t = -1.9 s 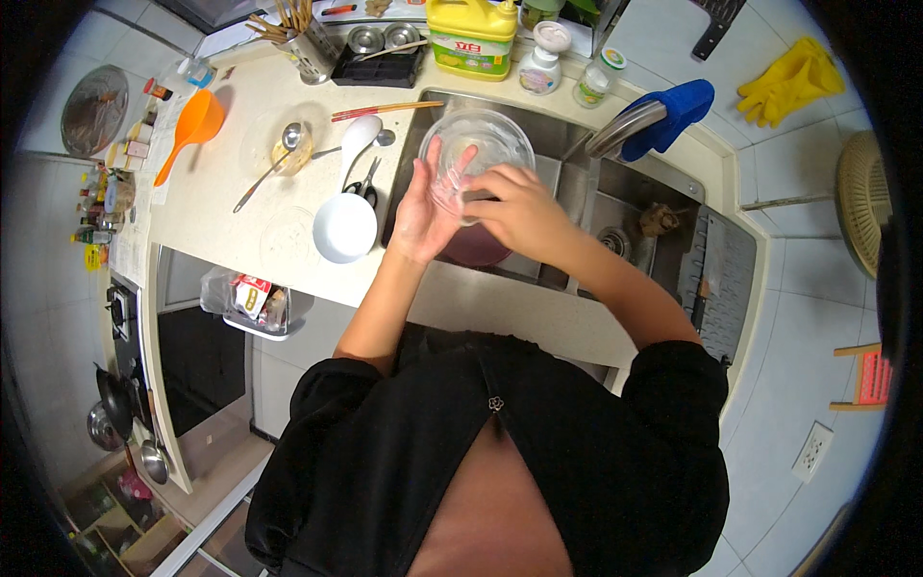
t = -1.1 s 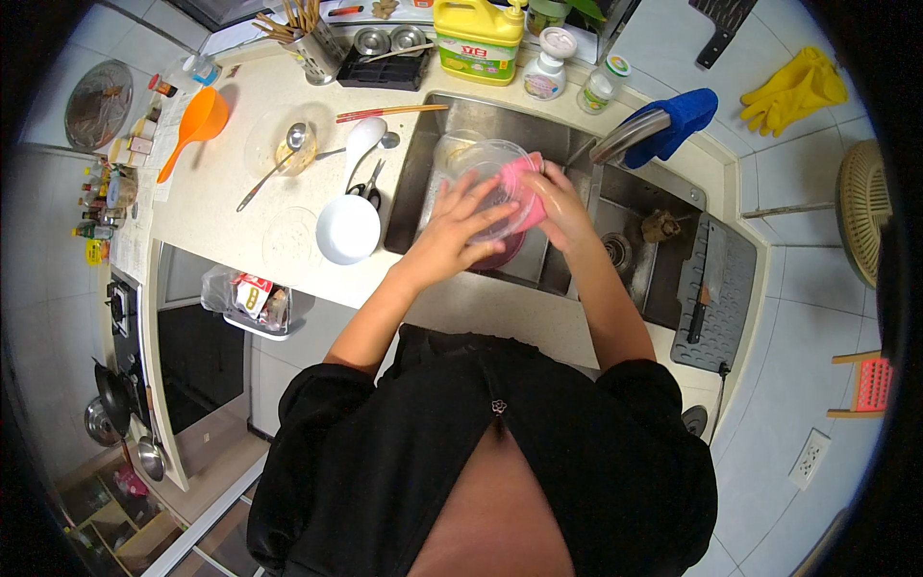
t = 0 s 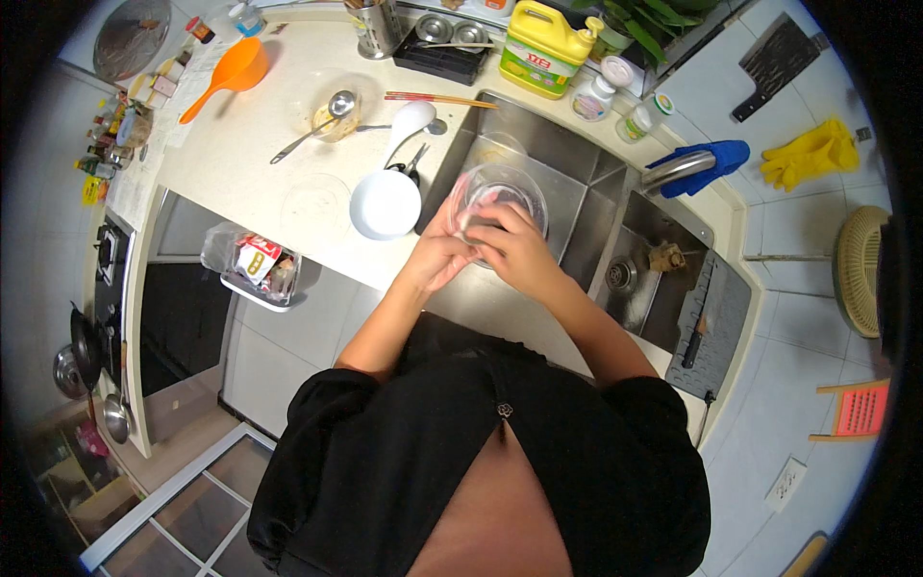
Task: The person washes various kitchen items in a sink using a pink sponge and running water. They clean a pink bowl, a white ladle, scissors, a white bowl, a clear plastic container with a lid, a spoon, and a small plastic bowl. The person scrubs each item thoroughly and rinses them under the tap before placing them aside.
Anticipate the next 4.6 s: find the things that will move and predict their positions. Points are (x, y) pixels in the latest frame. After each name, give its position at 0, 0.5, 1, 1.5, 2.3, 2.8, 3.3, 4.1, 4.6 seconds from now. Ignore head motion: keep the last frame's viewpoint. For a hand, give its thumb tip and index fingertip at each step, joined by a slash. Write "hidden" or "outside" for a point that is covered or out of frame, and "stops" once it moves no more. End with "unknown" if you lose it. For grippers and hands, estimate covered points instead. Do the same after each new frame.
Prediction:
pink sponge: (483, 216) (533, 243) (486, 176) (525, 234) (574, 264) (556, 253) (504, 239) (530, 172) (531, 197)
clear round plastic lid: (498, 213) (367, 187) (377, 181) (343, 172) stops
clear plastic container: (493, 163) (493, 163) (493, 163) (493, 163) (493, 163) (502, 150) (516, 148) (563, 175) (562, 179)
left hand: (470, 254)/(471, 177) (346, 232)/(350, 194) (355, 227)/(372, 192) (330, 207)/(347, 182) (477, 178)/(453, 181) (478, 160)/(478, 160) (495, 155)/(483, 138) (516, 142)/(540, 159) (532, 148)/(534, 139)
right hand: (483, 245)/(475, 231) (533, 231)/(532, 218) (489, 165)/(493, 148) (527, 227)/(532, 214) (593, 252)/(578, 253) (572, 240)/(560, 240) (500, 233)/(507, 233) (538, 153)/(537, 143) (523, 188)/(522, 175)

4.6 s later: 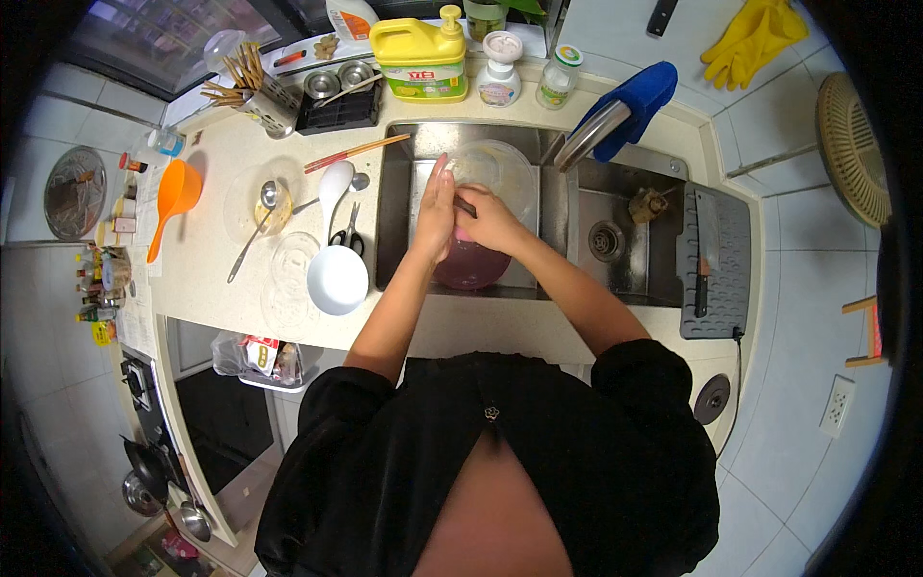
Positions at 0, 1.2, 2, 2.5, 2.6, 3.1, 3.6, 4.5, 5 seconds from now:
pink sponge: (464, 219) (460, 231) (480, 207) (453, 222) (452, 219) (447, 204) (442, 189) hidden hidden
clear plastic container: (489, 188) (472, 191) (477, 199) (472, 196) (474, 191) (472, 176) (470, 176) (482, 177) (479, 172)
left hand: (443, 173)/(448, 158) (442, 172)/(444, 161) (444, 207)/(454, 174) (430, 189)/(440, 160) (437, 185)/(446, 162) (428, 177)/(432, 150) (419, 155)/(438, 150) (427, 158)/(439, 149) (427, 158)/(436, 150)
right hand: (453, 214)/(448, 200) (469, 236)/(456, 218) (486, 213)/(485, 205) (462, 227)/(457, 218) (448, 218)/(447, 207) (477, 188)/(479, 180) (434, 163)/(437, 171) (473, 208)/(477, 200) (473, 186)/(475, 181)

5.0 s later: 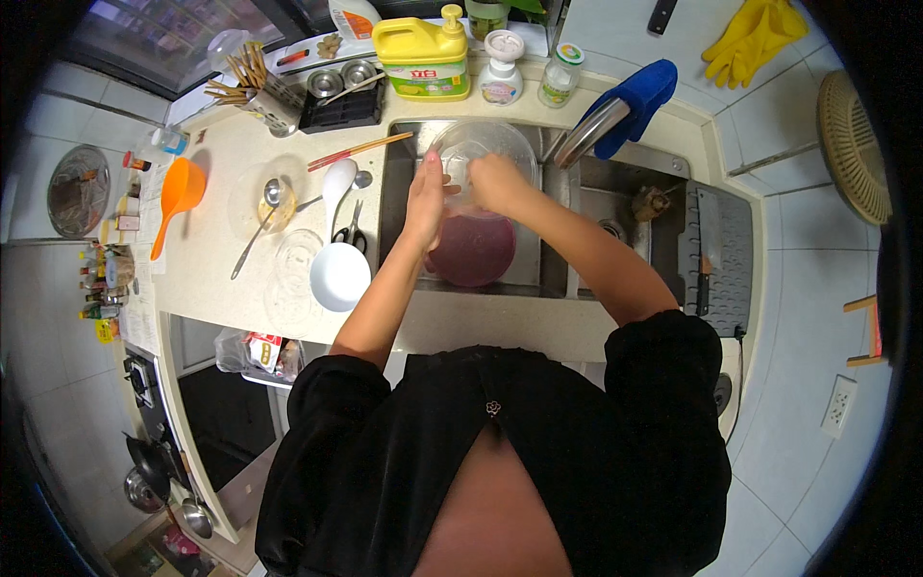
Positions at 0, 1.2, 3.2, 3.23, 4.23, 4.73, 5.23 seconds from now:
pink sponge: hidden (506, 204) (468, 160) (471, 159) (508, 237) (505, 229) (461, 197)
clear plastic container: (482, 169) (445, 175) (445, 204) (443, 202) (466, 202) (458, 214) (474, 214)
left hand: (430, 155)/(439, 148) (444, 206)/(437, 163) (438, 212)/(447, 187) (436, 210)/(445, 186) (482, 246)/(491, 237) (423, 220)/(419, 200) (435, 218)/(430, 195)
right hand: (476, 183)/(478, 178) (508, 206)/(508, 200) (470, 152)/(460, 145) (470, 154)/(461, 147) (503, 215)/(510, 212) (517, 213)/(513, 206) (450, 196)/(452, 190)

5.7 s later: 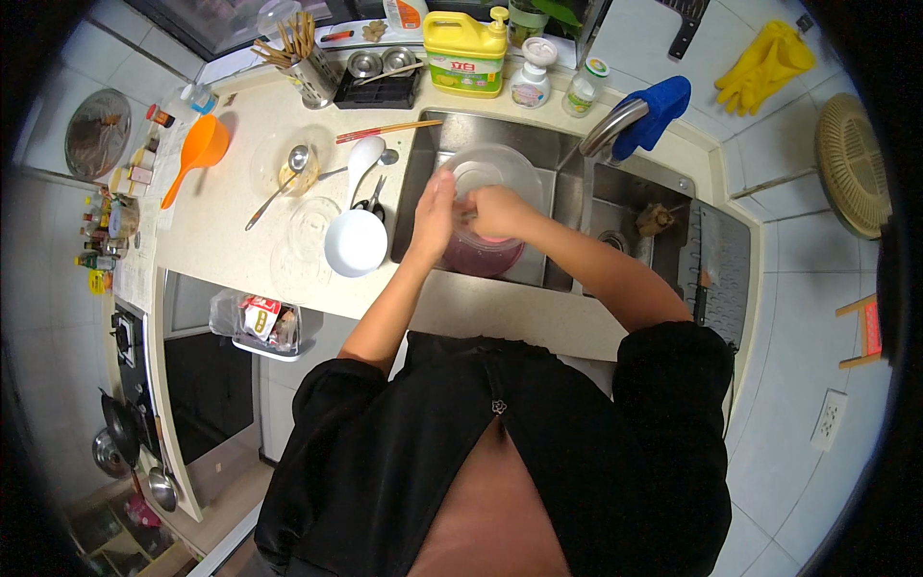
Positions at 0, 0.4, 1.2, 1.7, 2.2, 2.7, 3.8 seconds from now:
pink sponge: (469, 216) (478, 210) (500, 195) (516, 217) (517, 224) (527, 232) (540, 234)
clear plastic container: (489, 195) (489, 176) (279, 273) (296, 253) (285, 254) stops
metal ladle: (281, 185) (281, 185) (281, 185) (281, 185) (282, 183) (271, 153) (442, 227)
left hand: (443, 174)/(453, 169) (445, 161)/(460, 158) (266, 289)/(272, 290) (275, 285)/(279, 289) (260, 199)/(253, 214) (255, 203)/(267, 199) (428, 272)/(438, 276)
right hand: (473, 216)/(472, 205) (495, 187)/(497, 183) (510, 181)/(494, 180) (523, 201)/(507, 202) (526, 210)/(511, 208) (537, 222)/(521, 218) (543, 219)/(542, 214)

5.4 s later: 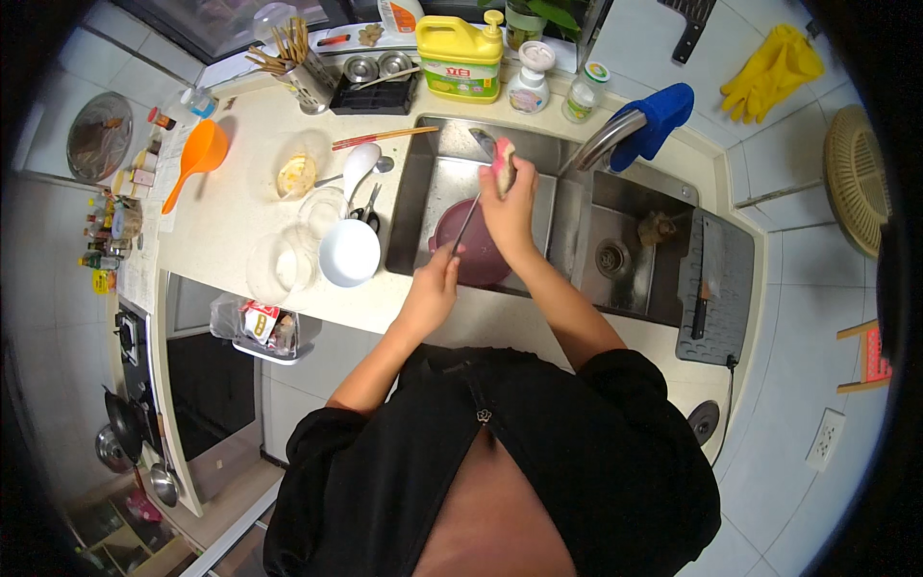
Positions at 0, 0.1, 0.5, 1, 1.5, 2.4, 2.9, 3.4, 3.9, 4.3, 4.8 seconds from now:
pink sponge: (503, 164) (499, 173) (486, 198) (490, 168) (478, 145) (491, 174) (532, 260) (527, 272) (499, 270) (471, 267) (472, 268)
clear plastic container: (281, 264) (281, 264) (281, 264) (281, 264) (281, 264) (281, 264) (281, 264) (281, 264) (281, 264) (273, 244) (254, 221)
metal ladle: (473, 201) (471, 209) (478, 214) (475, 215) (473, 199) (473, 192) (480, 213) (314, 215) (256, 292) (260, 259) (257, 256)
left hand: (457, 261)/(460, 249) (459, 256)/(457, 239) (483, 244)/(491, 250) (470, 241)/(481, 240) (477, 237)/(485, 231) (467, 233)/(470, 237) (470, 250)/(464, 243) (316, 275)/(322, 268) (226, 333)/(234, 322) (233, 294)/(238, 283) (237, 293)/(242, 279)
right hand: (495, 166)/(513, 157) (480, 180)/(508, 168) (479, 197)/(489, 194) (498, 184)/(492, 175) (476, 163)/(473, 153) (477, 179)/(475, 169) (532, 245)/(528, 243) (528, 259)/(525, 255) (500, 256)/(499, 254) (472, 253)/(472, 249) (473, 254)/(474, 251)

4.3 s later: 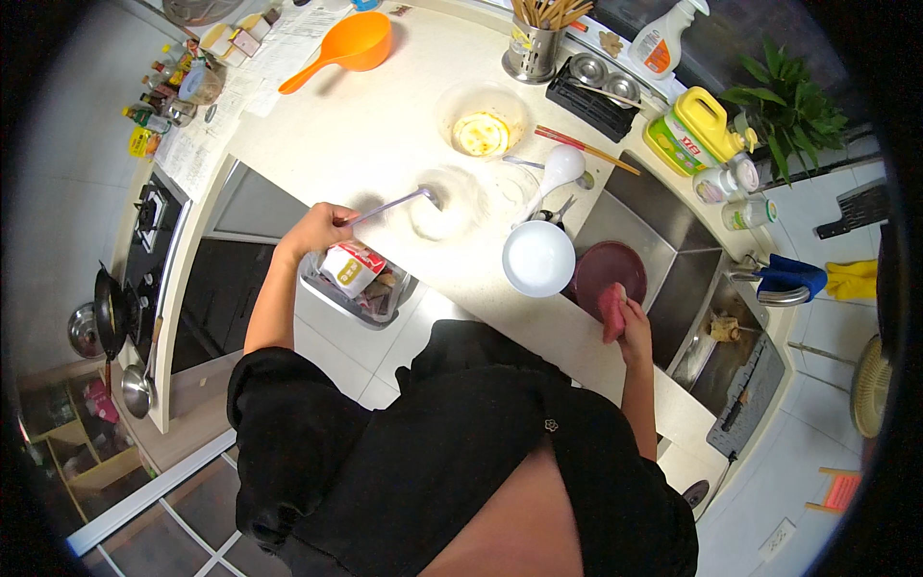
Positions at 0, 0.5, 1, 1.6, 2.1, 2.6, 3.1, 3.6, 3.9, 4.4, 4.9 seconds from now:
clear plastic container: (444, 203) (426, 163) (433, 155) (428, 149) (423, 96) (420, 89) (418, 83) (406, 101) (400, 104) (390, 110) (390, 110)
metal ladle: (392, 203) (388, 197) (401, 184) (399, 169) (394, 152) (402, 129) (408, 106) (357, 126) (361, 127) (368, 129) (379, 127)
left hand: (349, 232)/(357, 221) (354, 233)/(363, 218) (387, 229)/(388, 217) (407, 212)/(400, 210) (405, 188)/(397, 181) (416, 160)/(398, 158) (415, 126)/(400, 108) (376, 122)/(374, 121) (362, 132)/(374, 118) (371, 131)/(376, 130) (351, 125)/(340, 124)

